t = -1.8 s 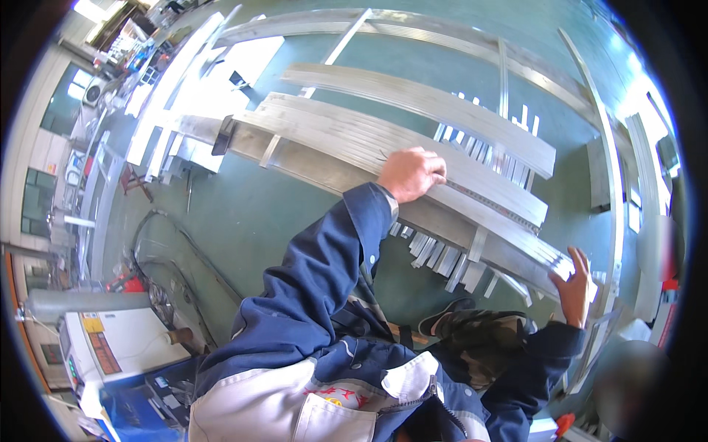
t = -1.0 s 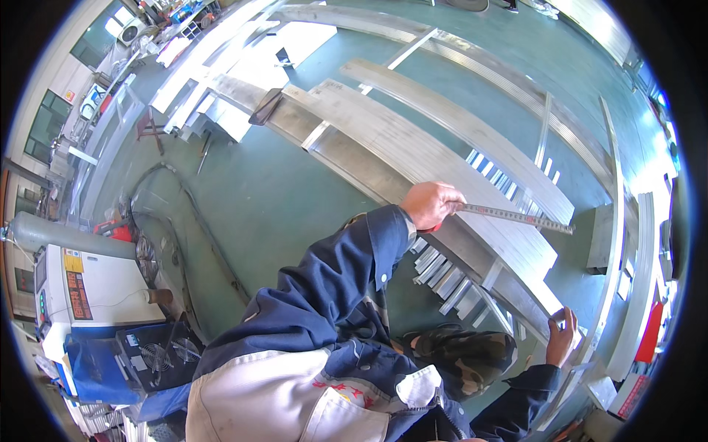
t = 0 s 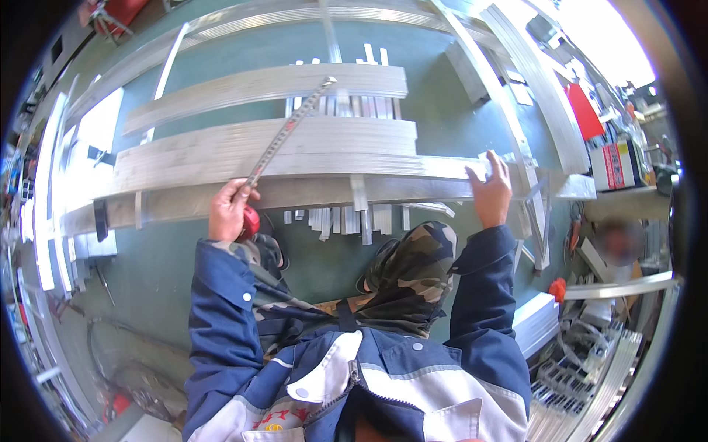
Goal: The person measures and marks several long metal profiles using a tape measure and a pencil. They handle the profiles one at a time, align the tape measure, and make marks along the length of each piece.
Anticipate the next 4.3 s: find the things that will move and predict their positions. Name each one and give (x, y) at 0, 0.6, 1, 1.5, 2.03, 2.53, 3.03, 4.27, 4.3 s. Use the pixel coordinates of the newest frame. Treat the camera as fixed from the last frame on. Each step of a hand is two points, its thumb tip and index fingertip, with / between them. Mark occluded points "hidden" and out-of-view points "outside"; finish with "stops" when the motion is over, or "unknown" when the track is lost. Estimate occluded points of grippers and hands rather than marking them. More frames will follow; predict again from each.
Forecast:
red tape measure: (249, 221) (237, 219) (235, 216) (226, 219) stops
bundle of long aluminum profiles: (297, 166) (296, 166) (274, 166) (279, 165) (278, 165) (274, 166) (281, 164) stops
left hand: (247, 186)/(251, 184) (229, 184)/(234, 182) (224, 182)/(229, 180) (210, 184)/(214, 182) (206, 184)/(210, 181) stops
right hand: (468, 168)/(487, 152) (471, 174)/(473, 171) (463, 175)/(466, 170) (450, 171)/(452, 168) (443, 171)/(446, 168) unknown

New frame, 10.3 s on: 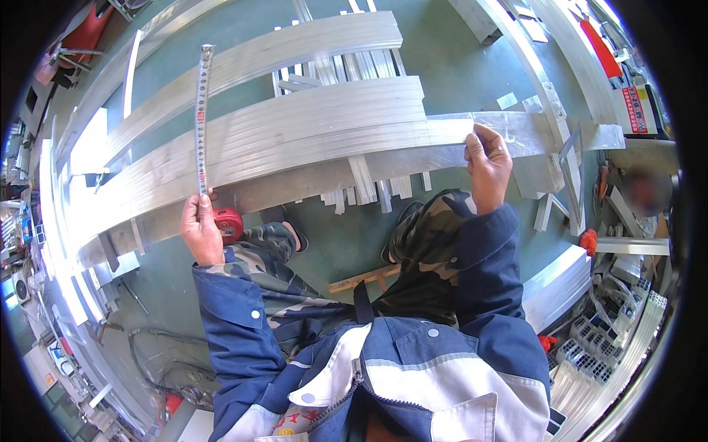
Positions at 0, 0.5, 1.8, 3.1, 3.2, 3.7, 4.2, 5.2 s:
red tape measure: (228, 225) (243, 216) (241, 216) (302, 288) (312, 291) (318, 303) (331, 303) (336, 325)
bundle of long aluminum profiles: (274, 156) (249, 163) (250, 157) (242, 171) stops
left hand: (204, 196)/(206, 191) (217, 189)/(220, 184) (218, 186)/(220, 179) (275, 253)/(285, 251) (284, 257)/(294, 255) (287, 267)/(304, 265) (302, 266)/(318, 266) (270, 273)/(291, 272)
right hand: (469, 134)/(471, 127) (486, 137)/(486, 127) (477, 123)/(477, 113) (354, 238)/(352, 224) (340, 254)/(338, 239) (329, 273)/(326, 257) (325, 294)/(316, 268) (315, 307)/(310, 312)

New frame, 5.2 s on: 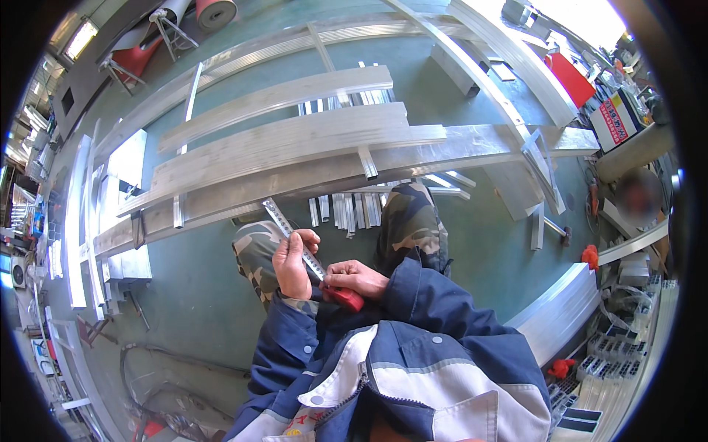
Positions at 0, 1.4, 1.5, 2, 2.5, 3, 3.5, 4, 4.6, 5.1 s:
red tape measure: (344, 296) (456, 172) (454, 172) (451, 173) (451, 173) (452, 173) (457, 175) (454, 176) (449, 175) (459, 179)
bundle of long aluminum profiles: (282, 160) (294, 160) (293, 160) (294, 159) (293, 172) (297, 159) (260, 169) (259, 170) (294, 163) (291, 171)
left hand: (292, 233)/(310, 236) (241, 173)/(251, 176) (241, 174)/(250, 176) (239, 174)/(250, 177) (237, 174)/(248, 177) (238, 174)/(249, 178) (243, 173)/(253, 175) (241, 174)/(251, 176) (233, 179)/(242, 181) (235, 174)/(244, 177)
right hand: (325, 280)/(320, 289) (461, 145)/(452, 146) stops

